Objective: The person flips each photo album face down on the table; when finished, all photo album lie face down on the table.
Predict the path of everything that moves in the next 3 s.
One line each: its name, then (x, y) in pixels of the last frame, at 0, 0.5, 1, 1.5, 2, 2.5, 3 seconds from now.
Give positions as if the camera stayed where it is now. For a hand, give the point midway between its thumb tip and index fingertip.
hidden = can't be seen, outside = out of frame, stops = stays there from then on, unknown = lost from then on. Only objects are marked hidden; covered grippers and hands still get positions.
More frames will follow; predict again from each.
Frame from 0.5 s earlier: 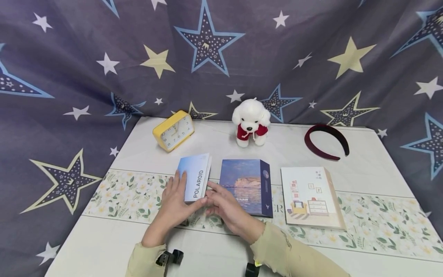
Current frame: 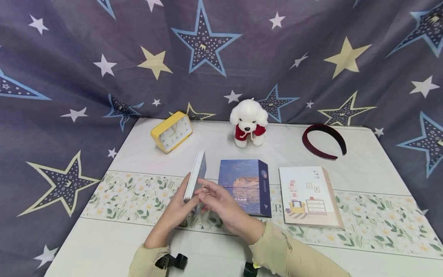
light blue Polaroid photo album: (196, 179) (194, 179) (191, 179) (188, 179) stops
left hand: (194, 180) (190, 178) (181, 178) (169, 177) (171, 182) (181, 187) (181, 189)
right hand: (194, 186) (192, 193) (195, 194) (194, 194) (193, 195) stops

